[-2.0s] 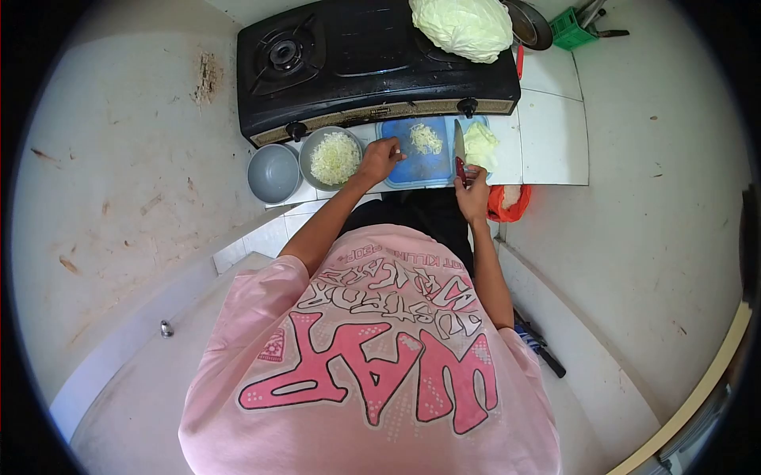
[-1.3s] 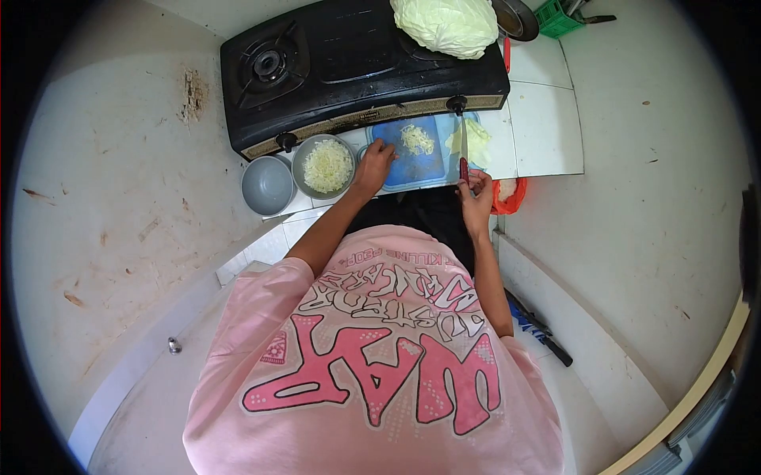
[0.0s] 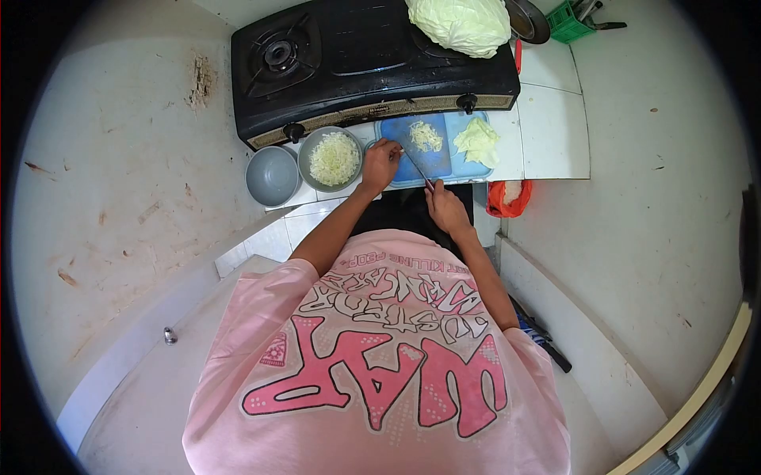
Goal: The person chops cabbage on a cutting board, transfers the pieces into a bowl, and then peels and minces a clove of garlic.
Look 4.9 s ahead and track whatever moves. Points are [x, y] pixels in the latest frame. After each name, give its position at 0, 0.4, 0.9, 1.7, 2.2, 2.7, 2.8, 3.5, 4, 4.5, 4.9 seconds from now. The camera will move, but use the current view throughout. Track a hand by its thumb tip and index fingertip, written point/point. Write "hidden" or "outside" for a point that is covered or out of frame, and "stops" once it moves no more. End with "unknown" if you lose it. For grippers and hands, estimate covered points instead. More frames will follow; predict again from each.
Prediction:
right hand: [427, 191]/[438, 191] [421, 177]/[431, 176] [430, 189]/[441, 185] [416, 178]/[427, 176] [424, 189]/[434, 187] [416, 178]/[427, 177] [419, 182]/[431, 181] [418, 181]/[428, 180] [426, 187]/[437, 184] [418, 183]/[428, 181] [423, 187]/[434, 184]

